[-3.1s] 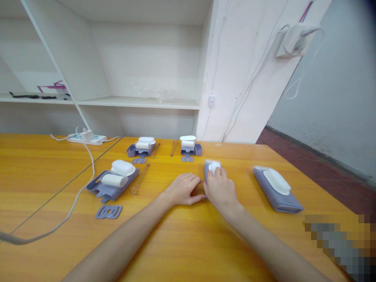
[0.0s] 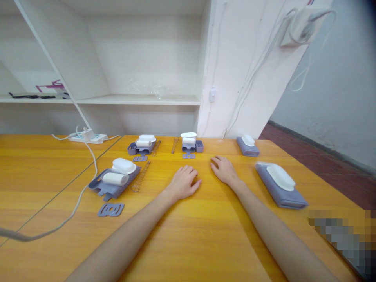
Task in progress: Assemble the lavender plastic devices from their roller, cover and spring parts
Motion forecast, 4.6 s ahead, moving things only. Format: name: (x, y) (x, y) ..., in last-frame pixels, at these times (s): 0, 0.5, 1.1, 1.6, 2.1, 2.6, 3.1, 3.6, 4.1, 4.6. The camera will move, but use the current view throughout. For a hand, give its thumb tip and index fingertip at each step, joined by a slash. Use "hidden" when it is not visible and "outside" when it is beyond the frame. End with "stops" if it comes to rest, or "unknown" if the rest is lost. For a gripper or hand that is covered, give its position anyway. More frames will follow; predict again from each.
white cylindrical roller: (189, 141) (189, 141) (189, 141) (189, 141) (190, 141) (192, 144) (196, 165) (191, 169) stops
left hand: (200, 181)/(198, 179) (196, 175)/(196, 176) (192, 165)/(189, 166) (193, 151)/(188, 141) (192, 147)/(189, 139) (191, 147)/(191, 147) (194, 167)/(193, 167) (187, 154)/(184, 157) (181, 160)/(177, 163) (181, 159)/(177, 162)

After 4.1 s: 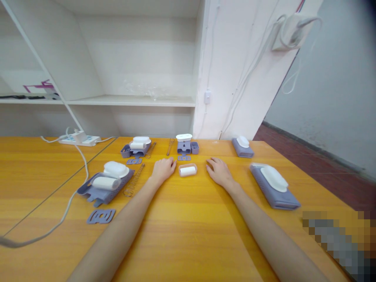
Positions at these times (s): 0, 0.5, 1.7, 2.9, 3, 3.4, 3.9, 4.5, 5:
lavender housing with keyhole slots: (184, 146) (184, 146) (184, 146) (181, 146) (182, 146) (183, 146) (189, 150) (201, 168) (199, 170)
white oval plastic mount: (184, 136) (184, 136) (184, 136) (183, 137) (183, 137) (183, 137) (189, 138) (202, 156) (202, 157)
right hand: (208, 166)/(207, 162) (207, 163)/(206, 158) (183, 156)/(182, 154) (185, 149)/(185, 150) (185, 150)/(186, 151) (187, 151)/(187, 151) (198, 156)/(199, 156) (210, 177)/(213, 178) (210, 169)/(215, 181)

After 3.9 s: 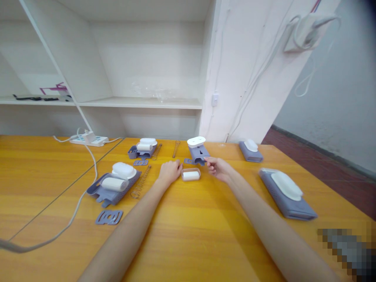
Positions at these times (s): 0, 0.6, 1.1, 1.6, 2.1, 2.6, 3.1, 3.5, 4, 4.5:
white cylindrical roller: (191, 175) (191, 175) (191, 175) (191, 175) (191, 175) (191, 175) (193, 170) (205, 164) (206, 164) (200, 169)
clear plastic roller cover: (191, 171) (191, 171) (191, 171) (191, 171) (191, 171) (191, 171) (194, 167) (206, 162) (207, 162) (201, 167)
lavender housing with keyhole slots: (199, 154) (212, 173) (210, 175) (210, 175) (210, 175) (210, 175) (210, 175) (210, 175) (198, 178) (189, 177)
white oval plastic mount: (196, 141) (210, 159) (210, 161) (208, 160) (228, 166) (239, 175) stops
left hand: (183, 165)/(178, 167) (183, 165)/(178, 168) (183, 165)/(178, 168) (183, 164)/(178, 168) (183, 165)/(178, 168) (183, 165)/(178, 167) (183, 165)/(178, 167) (202, 178)/(194, 174) (191, 177)/(193, 173) (181, 172)/(185, 164)
right hand: (205, 160)/(206, 160) (219, 182)/(221, 183) (218, 174)/(224, 186) (203, 164)/(207, 155) (222, 165)/(229, 158) (199, 172)/(198, 160) (195, 173)/(196, 167) (203, 166)/(208, 163) (204, 168)/(209, 164) (198, 174)/(203, 172)

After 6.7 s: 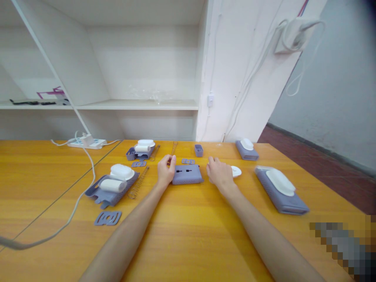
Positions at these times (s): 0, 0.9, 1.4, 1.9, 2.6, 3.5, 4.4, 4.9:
left hand: (176, 158)/(177, 163) (183, 165)/(182, 169) (188, 168)/(189, 162) (188, 168)/(188, 161) (192, 173)/(187, 162) (196, 182)/(189, 162) (194, 177)/(187, 161) (193, 178)/(187, 162)
right hand: (209, 164)/(211, 163) (199, 168)/(199, 168) (205, 167)/(202, 164) (207, 166)/(207, 161) (206, 167)/(207, 159) (203, 165)/(201, 164) (193, 178)/(200, 162) (192, 180)/(198, 163)

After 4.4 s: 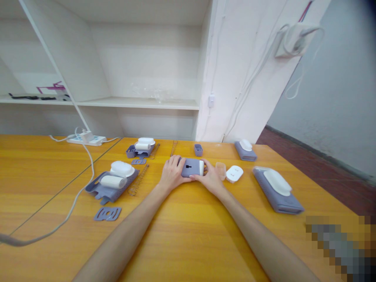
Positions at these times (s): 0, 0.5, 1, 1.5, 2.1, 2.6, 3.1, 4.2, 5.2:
white cylindrical roller: (201, 168) (202, 168) (201, 168) (201, 168) (202, 168) (201, 168) (197, 161) (195, 158) (194, 157)
clear plastic roller cover: (220, 171) (220, 171) (220, 171) (220, 171) (220, 171) (220, 171) (220, 171) (208, 167) (196, 172)
lavender housing with keyhole slots: (189, 168) (189, 168) (189, 168) (189, 167) (190, 168) (190, 167) (186, 163) (184, 161) (183, 161)
left hand: (193, 176)/(187, 160) (193, 176)/(187, 160) (193, 177)/(187, 160) (193, 177)/(188, 160) (193, 179)/(187, 161) (192, 177)/(186, 160) (191, 171)/(179, 156) (191, 170)/(176, 154) (189, 168)/(174, 153)
right hand: (192, 176)/(199, 161) (192, 178)/(198, 162) (192, 178)/(197, 163) (192, 178)/(197, 163) (191, 178)/(196, 164) (191, 177)/(199, 159) (194, 171)/(199, 159) (205, 171)/(204, 163) (197, 171)/(202, 157)

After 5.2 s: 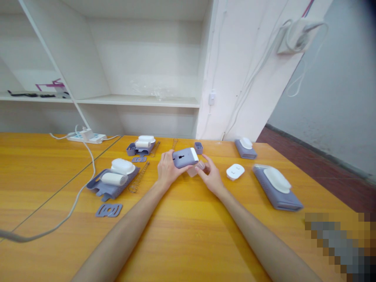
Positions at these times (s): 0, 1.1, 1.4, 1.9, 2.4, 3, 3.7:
white cylindrical roller: (194, 154) (203, 167) (203, 168) (203, 169) (203, 170) (205, 170) (206, 169)
clear plastic roller cover: (196, 169) (205, 168) stops
lavender housing with keyhole slots: (183, 158) (190, 167) (191, 168) (191, 169) (191, 169) (194, 171) (195, 169)
left hand: (189, 166)/(175, 151) (195, 178)/(186, 158) (196, 180)/(188, 159) (196, 180)/(188, 159) (197, 182)/(190, 159) (200, 182)/(191, 160) (201, 181)/(191, 159)
right hand: (198, 168)/(202, 155) (208, 160)/(203, 159) (206, 161)/(201, 158) (206, 162)/(202, 159) (206, 163)/(202, 163) (207, 162)/(202, 165) (209, 161)/(204, 168)

